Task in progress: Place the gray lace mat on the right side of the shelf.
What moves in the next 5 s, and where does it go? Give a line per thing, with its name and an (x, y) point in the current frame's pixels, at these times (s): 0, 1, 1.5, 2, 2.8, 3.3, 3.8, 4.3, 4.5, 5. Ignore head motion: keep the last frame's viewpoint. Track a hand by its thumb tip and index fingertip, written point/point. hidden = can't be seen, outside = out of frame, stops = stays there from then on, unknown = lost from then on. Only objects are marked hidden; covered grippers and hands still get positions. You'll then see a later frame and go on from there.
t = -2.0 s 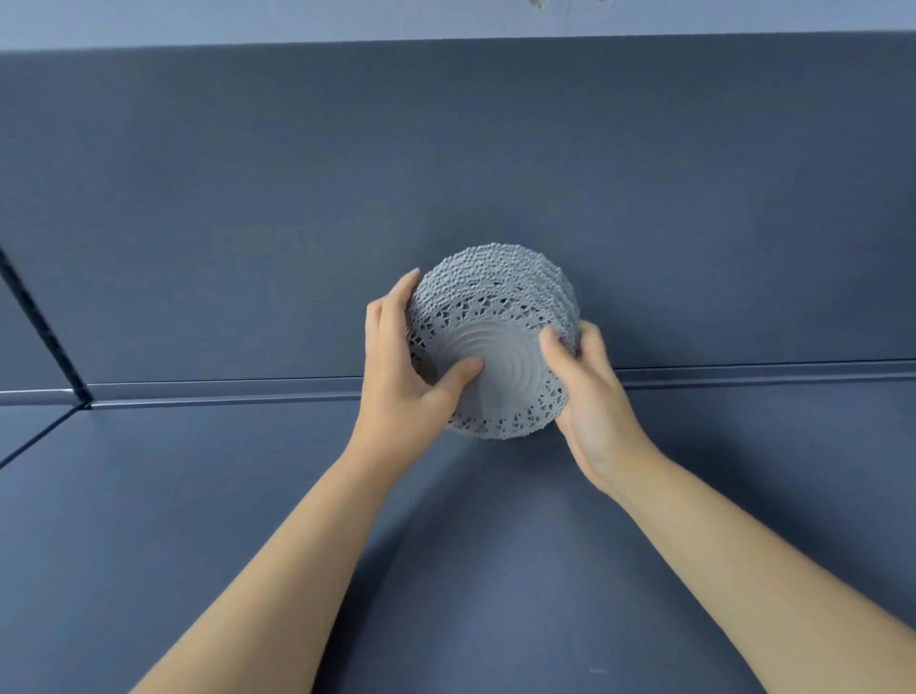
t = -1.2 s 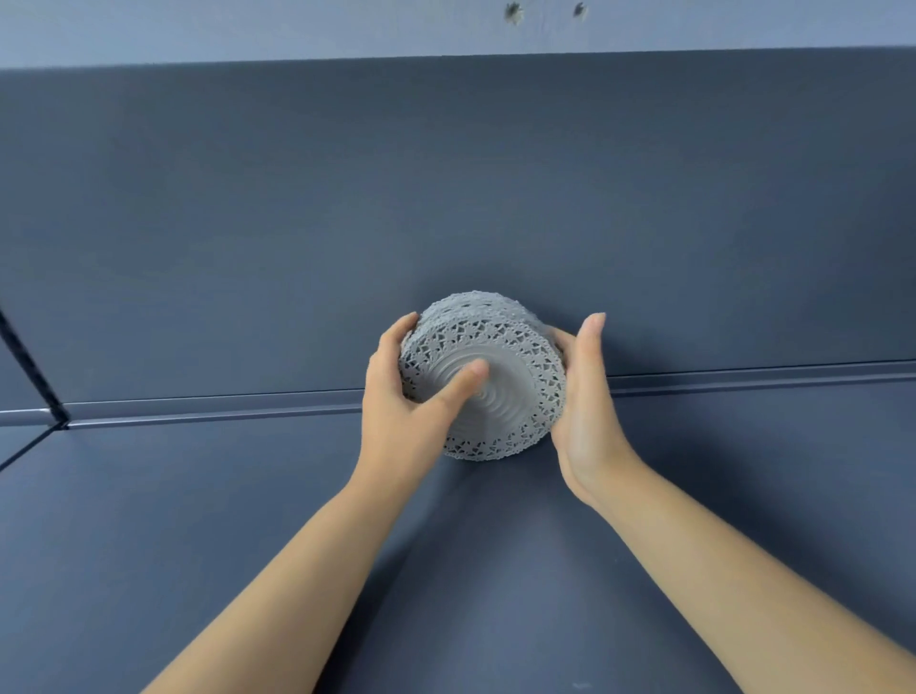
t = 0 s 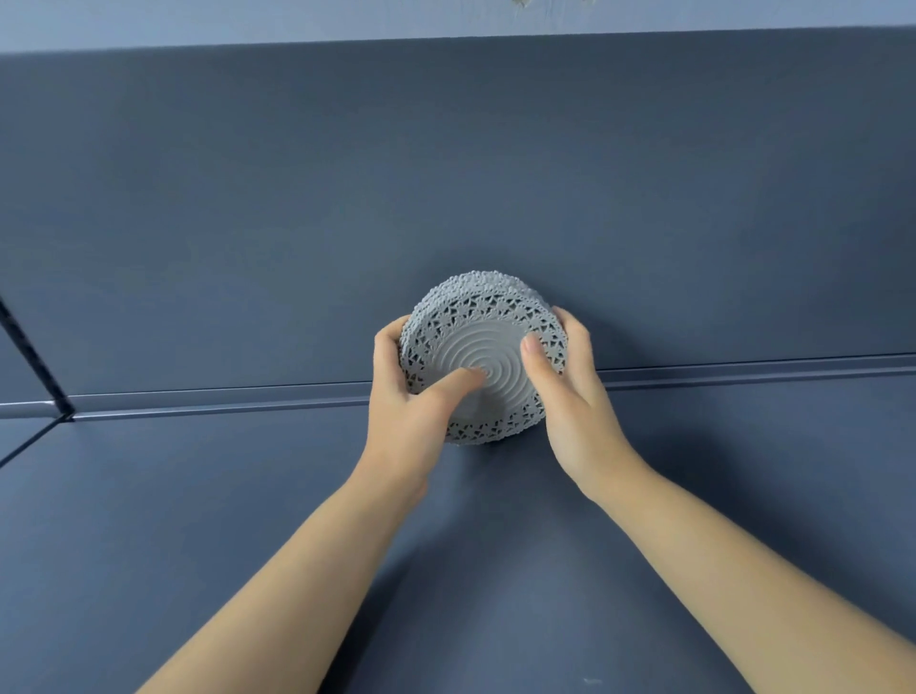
stack of gray lace mats: (482, 359) (488, 374) (497, 367) (489, 417) (484, 453) (485, 454) (482, 456) (482, 457) (482, 455) (481, 502)
left hand: (486, 375)/(445, 326) (484, 377)/(448, 335) (464, 361)/(444, 341) (450, 371)/(469, 380) (414, 341)/(449, 370) (447, 338)/(464, 378) (463, 426)/(462, 391) (454, 393)/(468, 395) (441, 390)/(462, 393) (423, 424)/(448, 428)
right hand: (526, 333)/(543, 304) (497, 369)/(547, 307) (517, 351)/(519, 330) (525, 339)/(488, 374) (538, 340)/(499, 374) (531, 329)/(485, 381) (530, 353)/(497, 389) (544, 344)/(497, 392) (539, 347)/(500, 394) (541, 375)/(500, 428)

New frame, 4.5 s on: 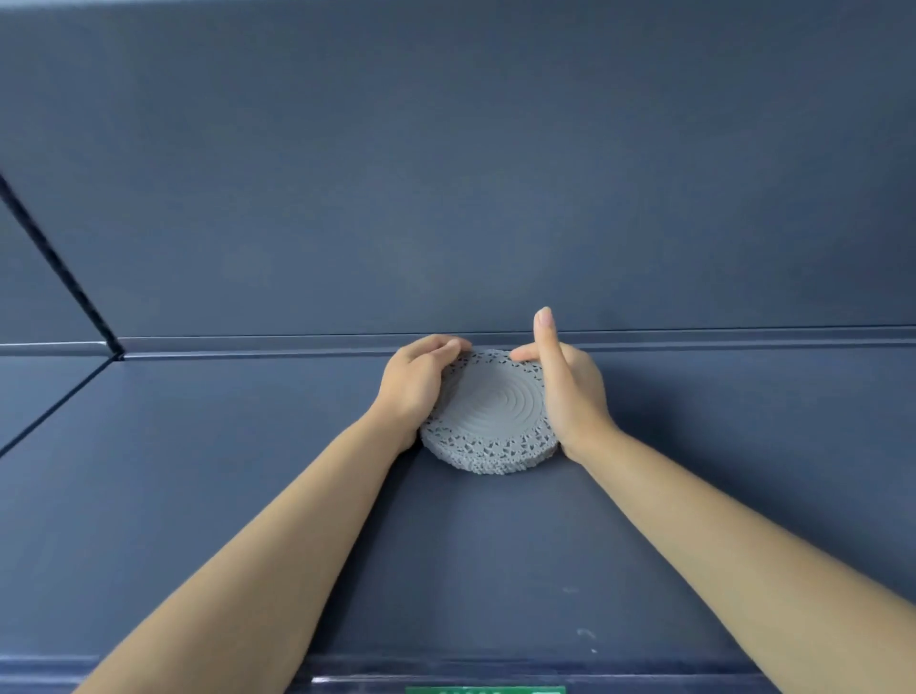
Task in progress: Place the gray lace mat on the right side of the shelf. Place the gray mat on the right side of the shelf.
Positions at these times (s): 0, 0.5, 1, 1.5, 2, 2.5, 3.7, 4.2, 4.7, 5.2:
stack of gray lace mats: (490, 408) (486, 449) (479, 517) (478, 527) (476, 526) (472, 532) hidden hidden hidden (495, 514)
left hand: (454, 347)/(473, 350) (436, 378)/(459, 382) (426, 424)/(443, 438) (422, 402)/(446, 413) (419, 393)/(447, 420) (450, 436)/(455, 441) outside outside outside outside
right hand: (548, 311)/(509, 353) (547, 339)/(506, 385) (533, 383)/(496, 425) (505, 415)/(498, 471) (505, 424)/(512, 468) (483, 448)/(487, 437) outside outside outside outside

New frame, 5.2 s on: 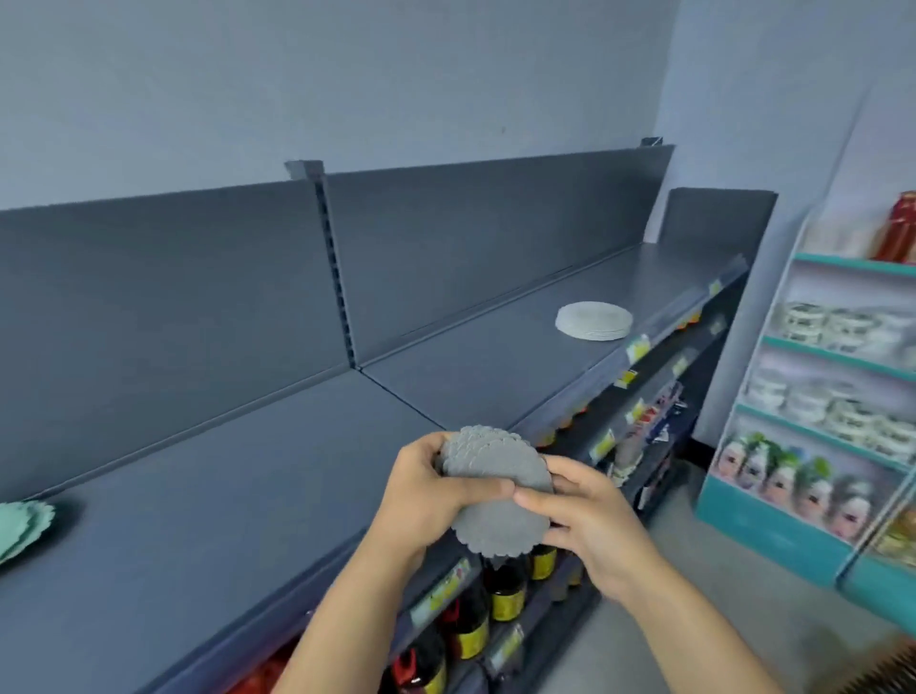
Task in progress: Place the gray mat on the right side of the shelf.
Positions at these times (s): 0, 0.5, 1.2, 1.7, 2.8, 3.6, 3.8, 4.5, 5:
stack of small gray scalloped mats: (495, 489) (719, 386) (754, 296) (702, 241) (646, 242) stops
left hand: (515, 495)/(486, 455) (749, 375)/(714, 358) (766, 287)/(744, 280) (715, 234)/(692, 230) (654, 242)/(640, 227) (656, 249)/(640, 239) stops
right hand: (515, 497)/(509, 465) (736, 389)/(731, 380) (773, 290)/(768, 288) (721, 237)/(712, 229) (653, 238)/(650, 221) (663, 226)/(648, 230) (663, 222)/(649, 233) (659, 224)/(643, 239) (653, 229)/(643, 237)

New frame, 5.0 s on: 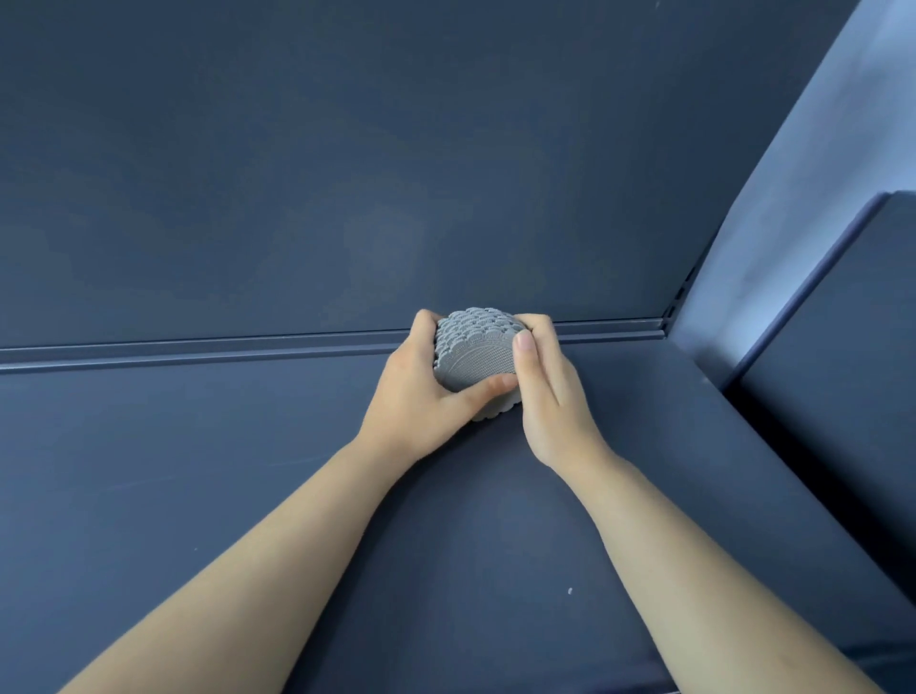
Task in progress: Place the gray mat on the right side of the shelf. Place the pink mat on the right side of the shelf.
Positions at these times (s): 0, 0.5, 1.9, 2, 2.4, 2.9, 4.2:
stack of small gray scalloped mats: (479, 359) (473, 361) (303, 519) stops
left hand: (517, 375)/(462, 346) (485, 374)/(449, 347) unknown
right hand: (522, 327)/(497, 338) (516, 333)/(506, 311) unknown

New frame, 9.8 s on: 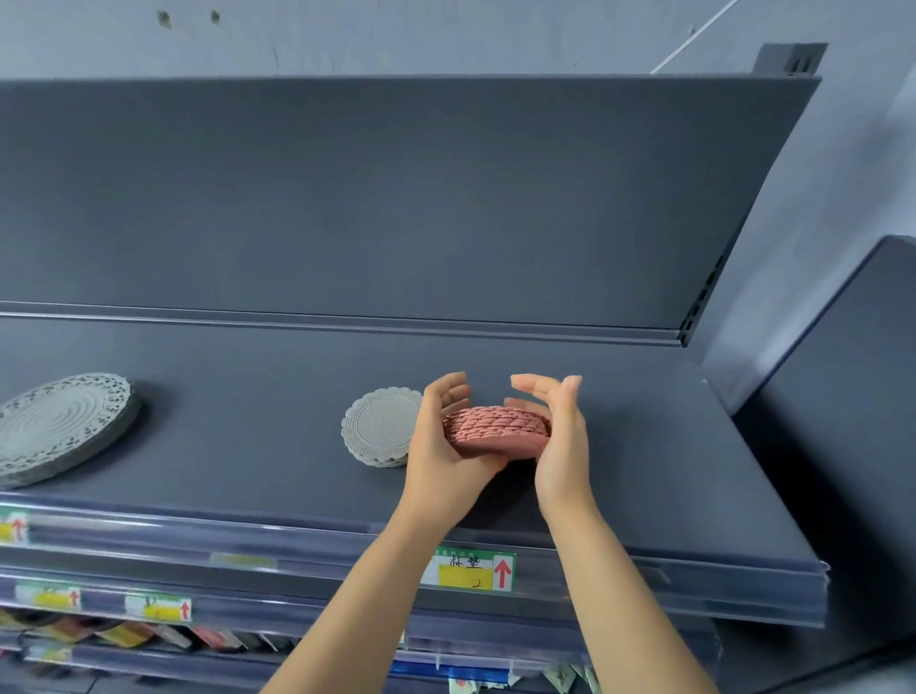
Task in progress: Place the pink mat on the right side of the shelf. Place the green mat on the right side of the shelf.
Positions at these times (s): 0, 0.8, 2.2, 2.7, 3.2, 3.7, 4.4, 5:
stack of pink scalloped mats: (497, 431) (507, 419) (499, 359) (480, 367) (480, 367) hidden hidden hidden
left hand: (504, 458)/(472, 384) (504, 448)/(487, 378) (517, 395)/(483, 319) (492, 398)/(464, 303) outside outside outside outside
right hand: (571, 374)/(511, 377) (560, 378)/(520, 389) (515, 345)/(522, 342) (508, 338)/(528, 325) outside/(57, 294) outside outside outside

